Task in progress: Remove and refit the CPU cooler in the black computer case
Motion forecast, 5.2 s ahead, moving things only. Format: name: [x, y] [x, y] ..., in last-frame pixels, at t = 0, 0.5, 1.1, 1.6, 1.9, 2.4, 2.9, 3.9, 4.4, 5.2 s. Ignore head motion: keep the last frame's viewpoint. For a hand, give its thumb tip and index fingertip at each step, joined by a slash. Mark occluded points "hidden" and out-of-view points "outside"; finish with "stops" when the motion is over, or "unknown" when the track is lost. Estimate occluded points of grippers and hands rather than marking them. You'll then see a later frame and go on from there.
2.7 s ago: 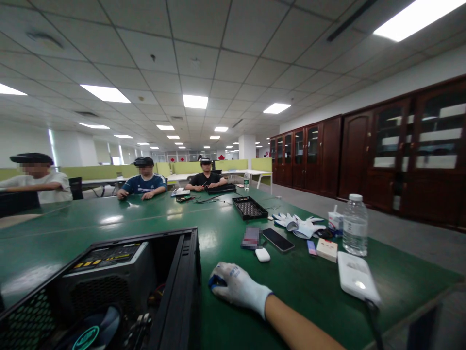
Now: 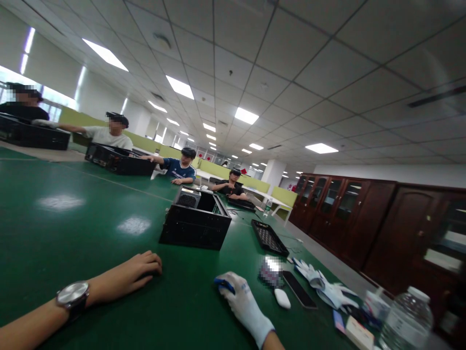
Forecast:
right hand: [223, 289]/[217, 280] [221, 291]/[215, 284] [220, 294]/[214, 285] [221, 296]/[213, 286] [219, 297]/[212, 287] [219, 299]/[212, 287] [218, 299]/[212, 286] stops

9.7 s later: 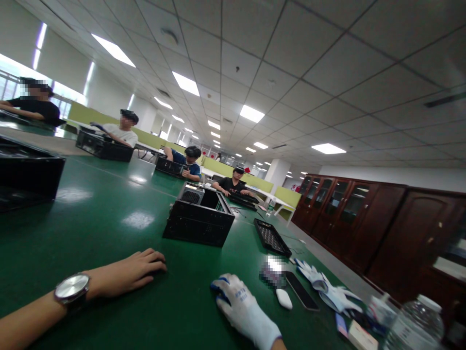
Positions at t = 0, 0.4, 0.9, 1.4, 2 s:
left hand: [151, 278]/[167, 273] [151, 277]/[168, 273] [151, 276]/[168, 274] [150, 277]/[168, 273] [157, 262]/[172, 260]

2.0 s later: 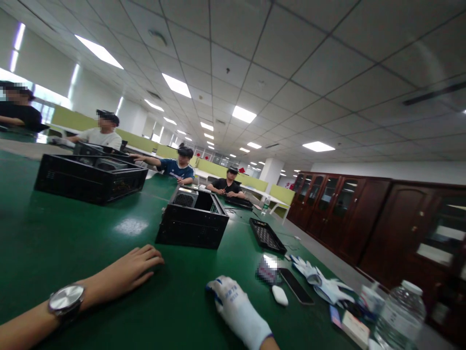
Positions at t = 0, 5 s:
right hand: [215, 302]/[207, 288] [224, 288]/[226, 276]

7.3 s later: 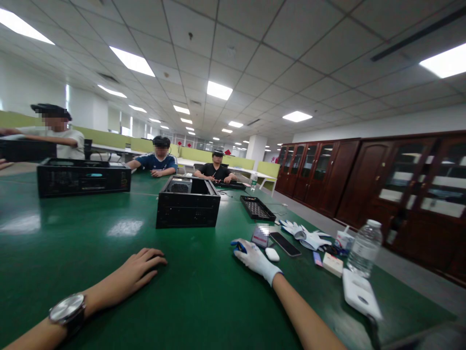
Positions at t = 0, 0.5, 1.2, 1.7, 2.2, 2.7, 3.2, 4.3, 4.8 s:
right hand: [235, 252]/[232, 244] [235, 252]/[232, 243] [234, 253]/[231, 244] [235, 254]/[231, 245] [234, 257]/[230, 244] [234, 258]/[230, 246] [234, 260]/[229, 247] [233, 264]/[229, 251] [233, 266]/[229, 253]

